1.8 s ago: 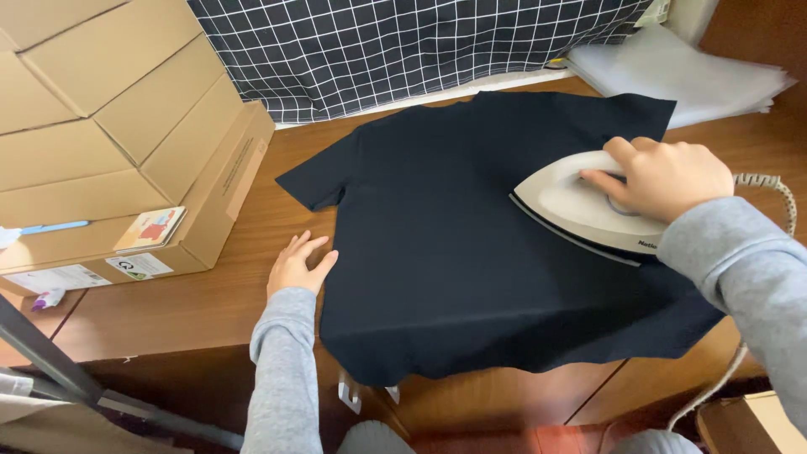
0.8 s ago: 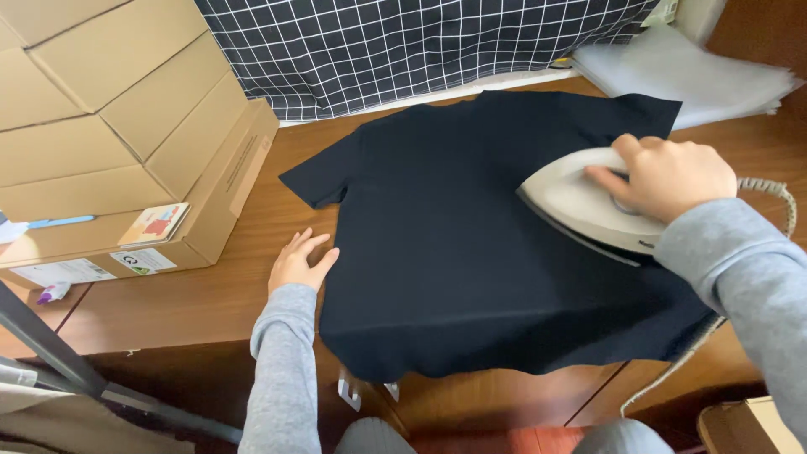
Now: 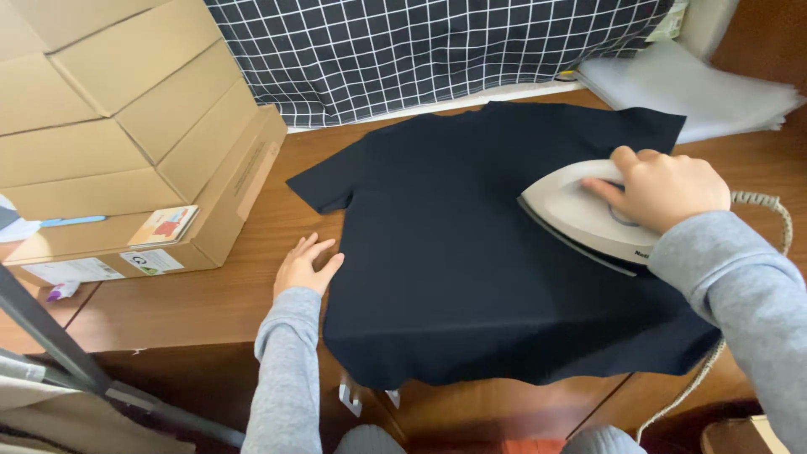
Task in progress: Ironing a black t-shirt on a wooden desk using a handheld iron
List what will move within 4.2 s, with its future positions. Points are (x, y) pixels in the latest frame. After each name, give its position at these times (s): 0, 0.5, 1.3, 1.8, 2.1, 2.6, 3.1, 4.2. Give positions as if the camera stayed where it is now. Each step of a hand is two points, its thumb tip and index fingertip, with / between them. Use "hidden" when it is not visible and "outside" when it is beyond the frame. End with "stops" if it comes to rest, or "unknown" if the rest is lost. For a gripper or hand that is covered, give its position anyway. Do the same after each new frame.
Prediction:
right hand: (586, 183)/(628, 172) (581, 185)/(625, 175) (597, 174)/(642, 168) (605, 168)/(652, 169) (606, 167)/(653, 168) (595, 180)/(637, 170) (592, 181)/(635, 168) (586, 178)/(630, 168)

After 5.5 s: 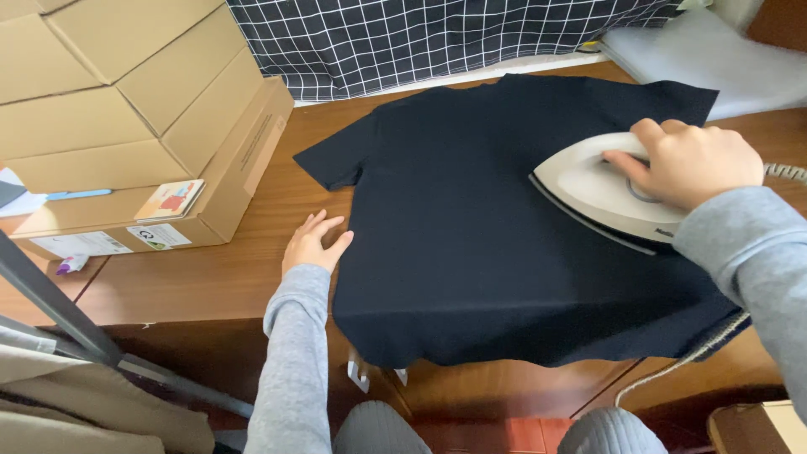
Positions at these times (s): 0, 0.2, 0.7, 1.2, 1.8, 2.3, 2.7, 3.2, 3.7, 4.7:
right hand: (608, 157)/(650, 141) (613, 149)/(655, 139) (605, 155)/(645, 139) (609, 148)/(654, 134) (607, 148)/(653, 137) (604, 145)/(658, 134) (601, 148)/(646, 136) (595, 157)/(639, 141) (601, 148)/(648, 138) (626, 137)/(672, 141)

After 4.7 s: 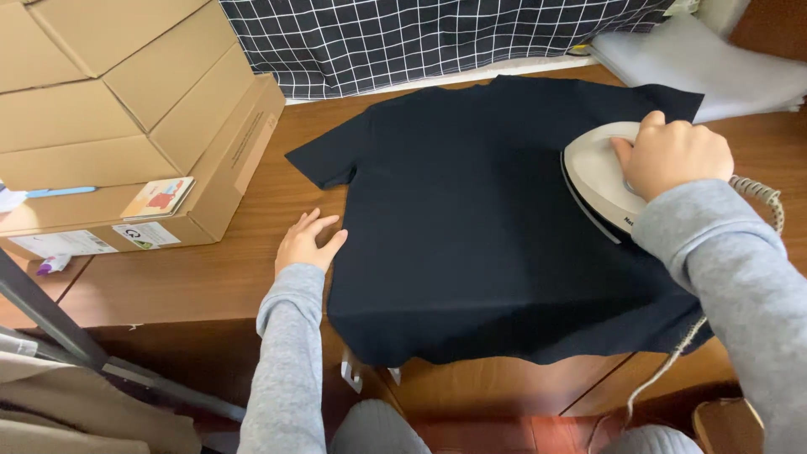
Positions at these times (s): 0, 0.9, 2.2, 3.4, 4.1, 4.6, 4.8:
white handheld iron: (623, 180) (607, 192) (616, 186) (615, 185) (614, 184) (612, 185) (607, 186)
right hand: (615, 139)/(659, 143) (590, 163)/(633, 146) (603, 150)/(646, 142) (604, 147)/(647, 139) (605, 146)/(648, 140) (599, 145)/(642, 140) (592, 151)/(634, 142)

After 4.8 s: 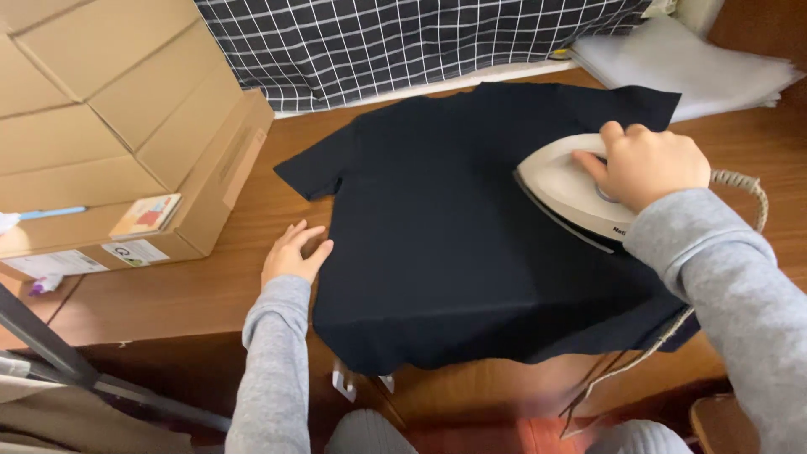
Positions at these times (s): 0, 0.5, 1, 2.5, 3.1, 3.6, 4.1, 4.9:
white handheld iron: (591, 189) (599, 188) (608, 186) (606, 186) (609, 184) (603, 184) (597, 188) (598, 187)
right hand: (574, 155)/(616, 145) (582, 154)/(625, 145) (597, 148)/(641, 148) (594, 149)/(640, 145) (599, 145)/(644, 142) (595, 145)/(638, 143) (579, 151)/(620, 141) (585, 150)/(626, 144)

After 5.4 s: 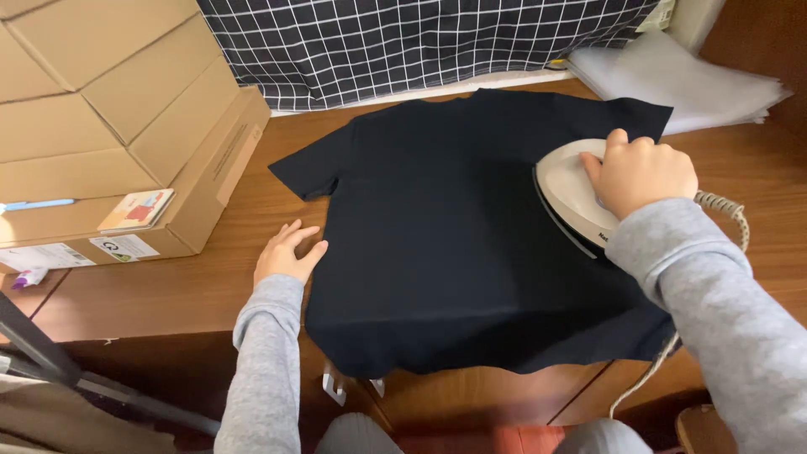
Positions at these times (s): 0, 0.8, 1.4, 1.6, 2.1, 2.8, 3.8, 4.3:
white handheld iron: (593, 195) (589, 197) (588, 199) (580, 206) (581, 207) (576, 205) (578, 205) (583, 206)
right hand: (583, 156)/(623, 158) (574, 160)/(615, 156) (571, 166)/(611, 155) (562, 178)/(597, 157) (562, 178)/(600, 161) (559, 175)/(598, 159) (557, 176)/(595, 160) (563, 175)/(602, 158)

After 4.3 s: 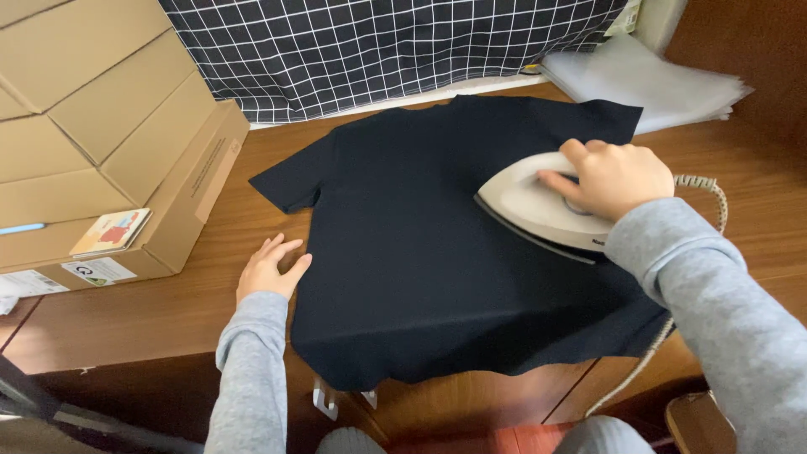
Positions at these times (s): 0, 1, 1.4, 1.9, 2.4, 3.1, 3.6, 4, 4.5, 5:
white handheld iron: (562, 206) (573, 197) (576, 195) (574, 199) (570, 204) (578, 195) (576, 197) (575, 195) (568, 197) (565, 197)
right hand: (541, 176)/(578, 159) (556, 161)/(595, 157) (565, 157)/(602, 155) (555, 166)/(591, 160) (552, 176)/(586, 161) (562, 158)/(603, 159) (561, 161)/(599, 153) (561, 158)/(602, 154) (551, 160)/(592, 154) (544, 163)/(584, 154)

